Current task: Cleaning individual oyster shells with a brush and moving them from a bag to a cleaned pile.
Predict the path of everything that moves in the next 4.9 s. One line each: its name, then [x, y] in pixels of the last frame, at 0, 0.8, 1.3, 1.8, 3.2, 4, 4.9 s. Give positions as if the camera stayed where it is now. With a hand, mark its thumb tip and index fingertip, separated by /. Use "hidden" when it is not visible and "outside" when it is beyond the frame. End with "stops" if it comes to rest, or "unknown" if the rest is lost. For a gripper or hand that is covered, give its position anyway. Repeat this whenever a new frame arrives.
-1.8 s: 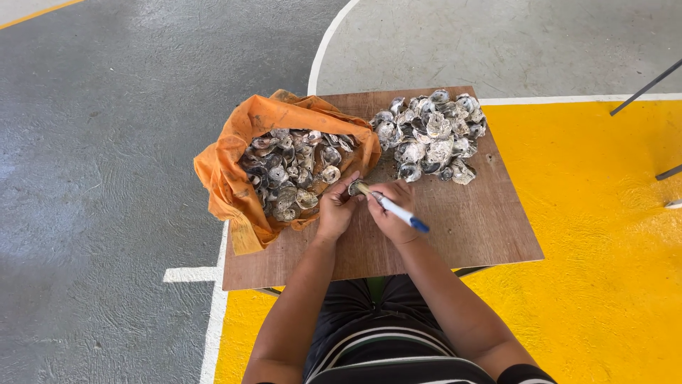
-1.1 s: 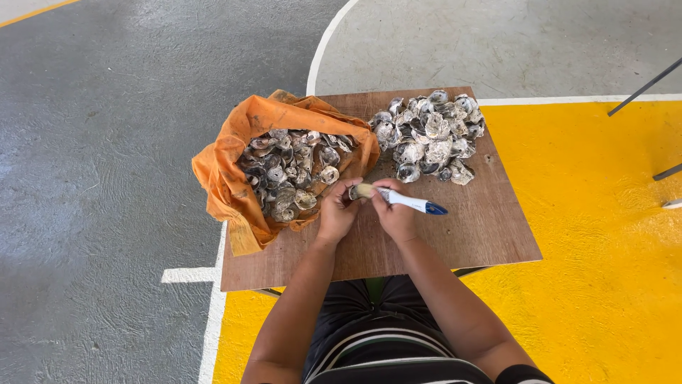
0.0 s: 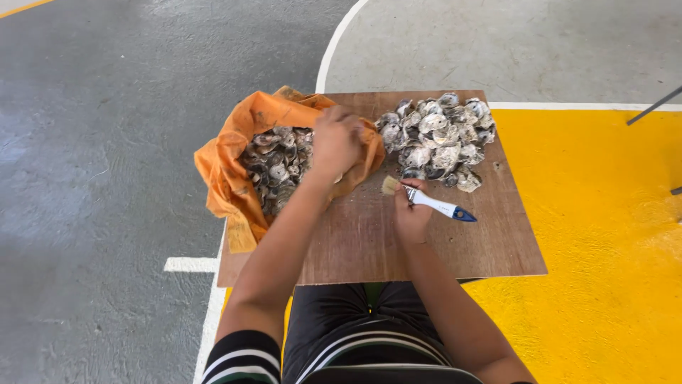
white paintbrush with blue tip: [429, 202] [428, 198] [407, 204] [423, 201] [389, 200] [393, 196] [407, 199]
elongated pale oyster shell: hidden [310, 149] [360, 190] [363, 188] [350, 176] [346, 181] [346, 189]
left hand: [354, 128]/[358, 126] [296, 151]/[306, 151] [356, 190]/[361, 185] [356, 200]/[354, 182] [333, 185]/[339, 184] [340, 198]/[343, 187] [345, 202]/[334, 174]
right hand: [398, 186]/[404, 184] [396, 183]/[400, 181] [375, 195]/[377, 188] [393, 188]/[397, 183] [368, 195]/[371, 185] [371, 191]/[372, 185] [381, 191]/[381, 184]

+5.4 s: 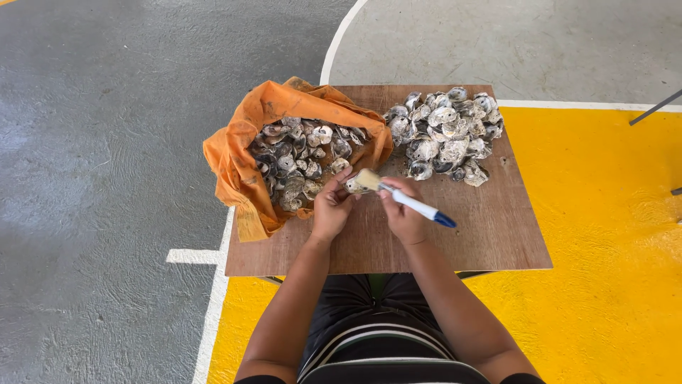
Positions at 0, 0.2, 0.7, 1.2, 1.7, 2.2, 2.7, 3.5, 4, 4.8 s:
white paintbrush with blue tip: [407, 201] [418, 191] [411, 201] [414, 202] [399, 200] [406, 196] [413, 197] [404, 204] [404, 201] [413, 195]
left hand: [358, 196]/[350, 167] [356, 194]/[351, 169] [358, 197]/[353, 171] [356, 197]/[350, 170] [356, 201]/[354, 171] [360, 198]/[357, 174] [358, 199]/[355, 176] [361, 200]/[358, 181] [357, 197]/[353, 175] [362, 198]/[363, 185]
right hand: [381, 192]/[382, 182] [395, 181]/[398, 175] [386, 190]/[388, 184] [387, 192]/[389, 184] [373, 196]/[373, 188] [382, 189]/[385, 180] [387, 189]/[387, 185] [378, 196]/[379, 186] [381, 194]/[382, 186] [390, 189]/[389, 184]

